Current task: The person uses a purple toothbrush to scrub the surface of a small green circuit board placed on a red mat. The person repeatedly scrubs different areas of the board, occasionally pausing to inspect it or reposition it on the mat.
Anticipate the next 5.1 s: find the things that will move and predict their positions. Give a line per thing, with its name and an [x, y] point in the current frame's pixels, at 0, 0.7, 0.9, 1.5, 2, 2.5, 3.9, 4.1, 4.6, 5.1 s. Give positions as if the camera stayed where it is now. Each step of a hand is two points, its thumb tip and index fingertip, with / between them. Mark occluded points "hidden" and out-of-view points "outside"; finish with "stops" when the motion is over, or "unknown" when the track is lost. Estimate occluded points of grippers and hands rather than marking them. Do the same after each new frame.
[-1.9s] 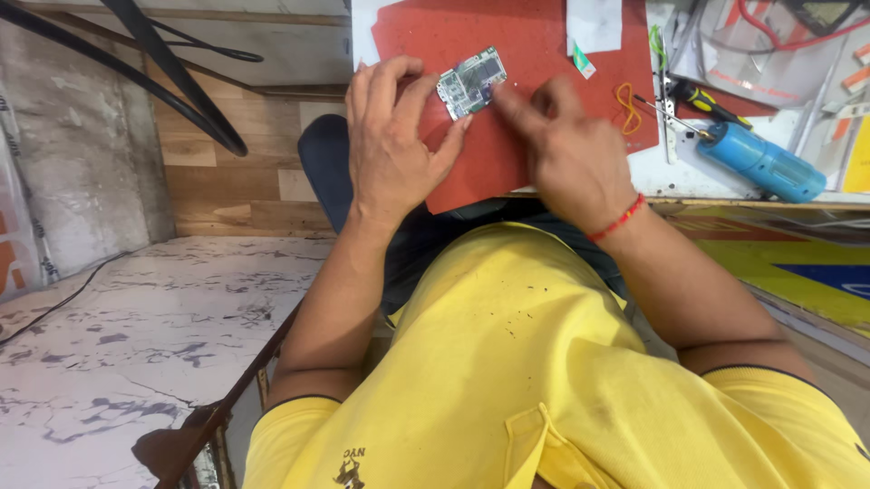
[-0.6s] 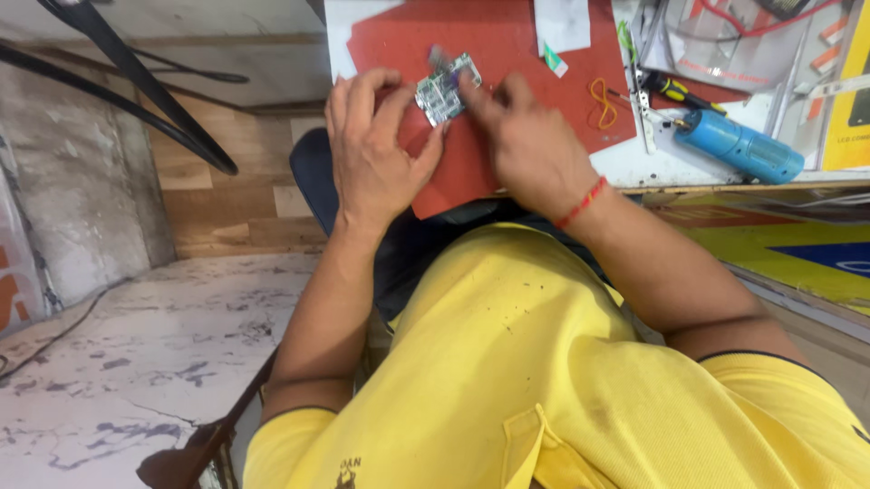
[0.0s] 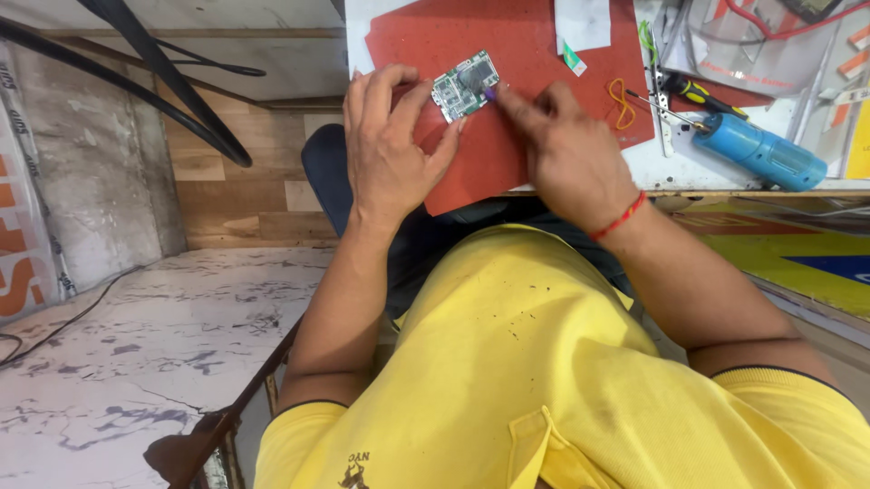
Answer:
purple toothbrush: [495, 98] [499, 106] [470, 106] [436, 128] [489, 174] [404, 115] [443, 120] [434, 110] [457, 97] [438, 106]
small green circuit board: [465, 86] [467, 86] [471, 82] [463, 73] [463, 73] [449, 86] [446, 96] [449, 97] [483, 83] [477, 93]
left hand: [459, 125]/[430, 87] [459, 125]/[433, 85] [460, 123]/[434, 83] [453, 136]/[462, 131] [470, 191]/[473, 198] [386, 173]/[394, 117] [413, 172]/[430, 125] [409, 163]/[422, 113] [441, 148]/[447, 113] [426, 152]/[431, 116]
right hand: [536, 133]/[500, 88] [537, 146]/[506, 98] [517, 149]/[480, 105] [463, 171]/[460, 140] [507, 183]/[492, 158] [471, 111]/[463, 57] [486, 99]/[473, 68] [487, 102]/[479, 65] [512, 102]/[506, 60] [502, 109]/[496, 68]

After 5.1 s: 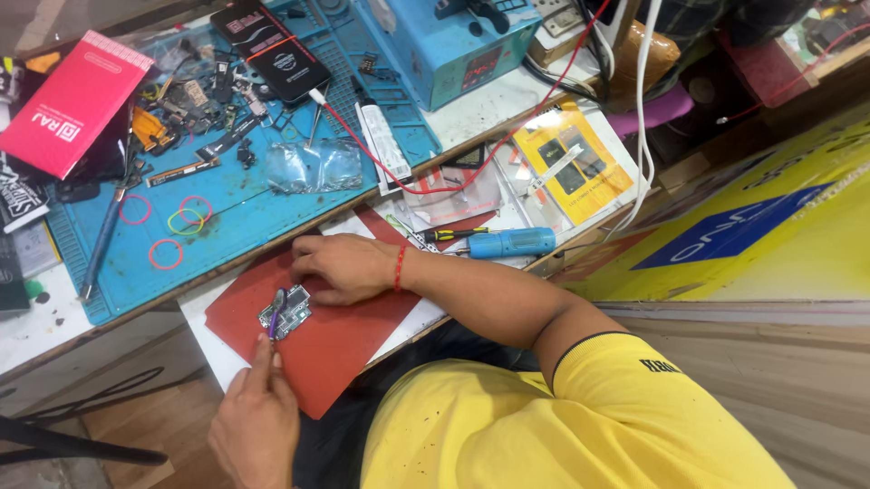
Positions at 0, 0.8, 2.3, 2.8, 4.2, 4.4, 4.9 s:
purple toothbrush: [272, 329] [264, 333] [268, 338] [277, 328] [286, 340] stops
left hand: [280, 366]/[271, 338] [275, 368]/[264, 342] [279, 377]/[269, 343] [285, 373]/[273, 337] [275, 389]/[269, 348] stops

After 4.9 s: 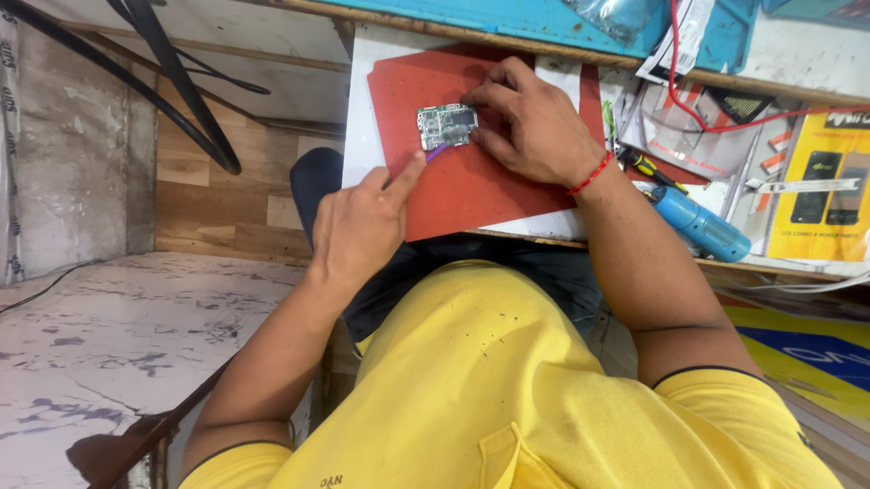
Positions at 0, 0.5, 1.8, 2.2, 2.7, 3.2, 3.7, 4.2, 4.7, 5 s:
purple toothbrush: [431, 156] [434, 157] [418, 140] [431, 149] [429, 147] [431, 148] [429, 149] [421, 149] [410, 139] [420, 151]

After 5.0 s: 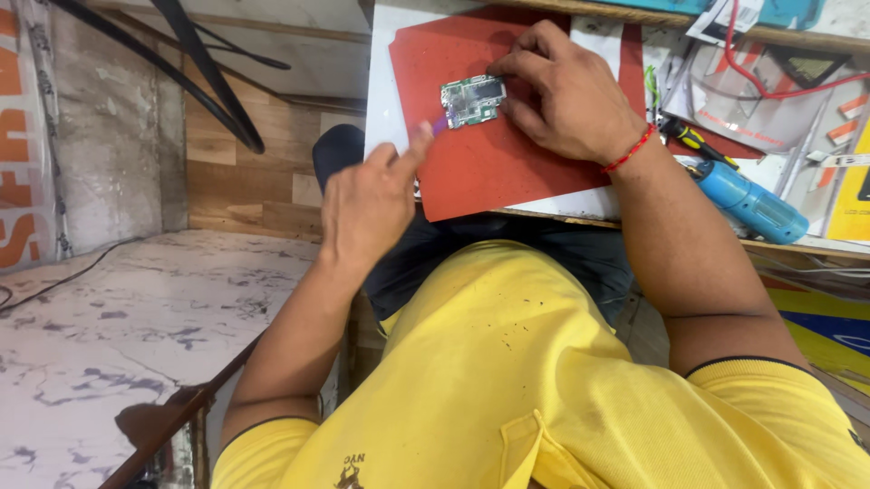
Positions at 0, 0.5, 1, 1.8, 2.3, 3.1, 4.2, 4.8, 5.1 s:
purple toothbrush: [436, 126] [445, 135] [438, 128] [429, 118] [432, 120] [422, 110] [445, 130] [510, 146] [488, 118]
small green circuit board: [473, 101] [470, 100] [472, 99] [474, 98] [475, 98] [475, 99] [471, 93] [456, 94] [460, 105]
left hand: [410, 172]/[428, 132] [410, 171]/[435, 136] [401, 168]/[424, 127] [396, 161]/[417, 115] [398, 161]/[422, 117] [397, 165]/[418, 120] [405, 169]/[430, 125] [471, 181]/[471, 174] [459, 137]/[424, 67]
right hand: [510, 105]/[495, 71] [508, 105]/[494, 68] [508, 105]/[495, 70] [509, 104]/[496, 68] [508, 103]/[497, 69] [507, 103]/[498, 70] [505, 102]/[494, 64] [526, 116]/[508, 116] [525, 163]/[497, 112]

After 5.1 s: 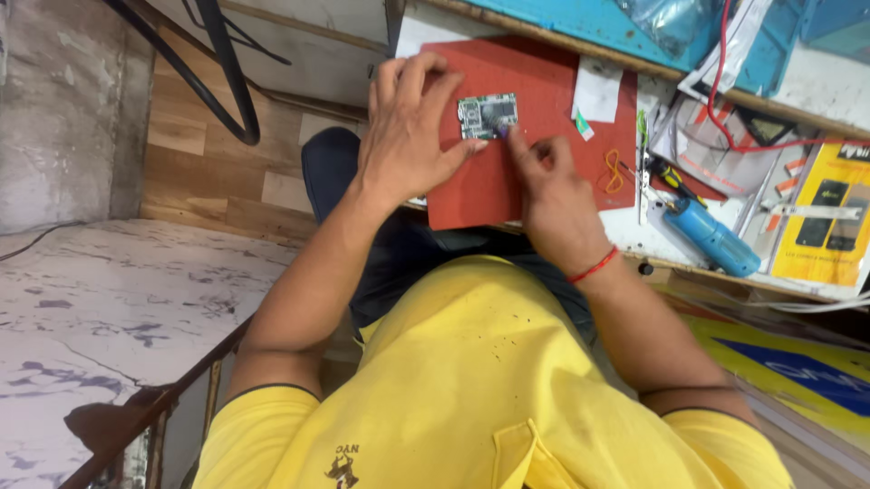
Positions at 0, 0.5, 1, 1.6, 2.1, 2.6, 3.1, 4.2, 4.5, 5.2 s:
purple toothbrush: [506, 132] [484, 102] [516, 119] [512, 136] [527, 118] [527, 112] [503, 110] [529, 99] [515, 113] [513, 101]
left hand: [478, 146]/[455, 75] [476, 144]/[454, 71] [478, 152]/[456, 115] [485, 143]/[461, 105] [488, 145]/[460, 109] [484, 148]/[458, 111] [484, 149]/[463, 89] [487, 151]/[461, 113] [486, 147]/[462, 109] [484, 146]/[460, 98]
right hand: [536, 179]/[516, 127] [526, 172]/[497, 122] [542, 184]/[517, 126] [543, 177]/[525, 123] [552, 165]/[535, 111] [546, 176]/[529, 119] [540, 161]/[504, 116] [553, 155]/[532, 102] [546, 164]/[519, 116] [539, 163]/[513, 112]

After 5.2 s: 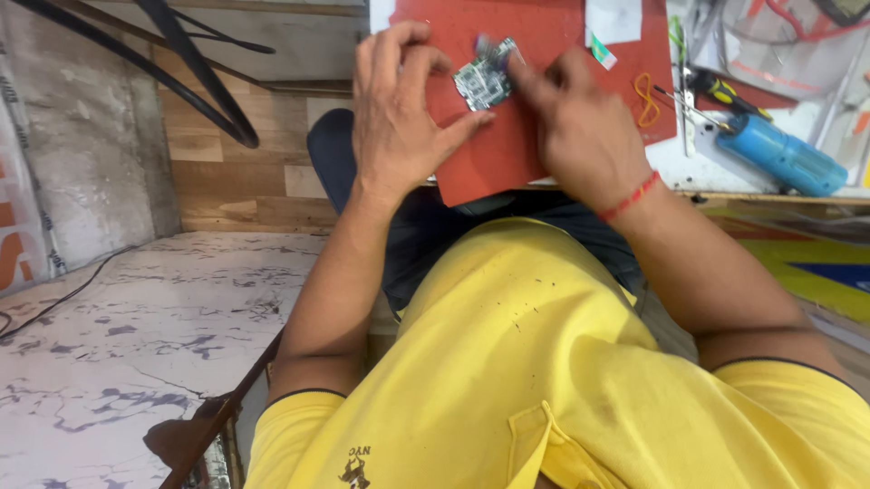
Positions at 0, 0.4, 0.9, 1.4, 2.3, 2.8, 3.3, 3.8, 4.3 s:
purple toothbrush: [503, 62] [493, 106] [479, 109] [494, 103] [513, 63] [510, 88] [513, 80] [529, 65] [526, 60]
right hand: [545, 124]/[505, 75] [538, 144]/[495, 92] [544, 139]/[498, 92] [552, 131]/[512, 87] [555, 131]/[521, 70] [555, 134]/[523, 77] [551, 124]/[525, 70] [561, 126]/[536, 66] [562, 128]/[532, 72]

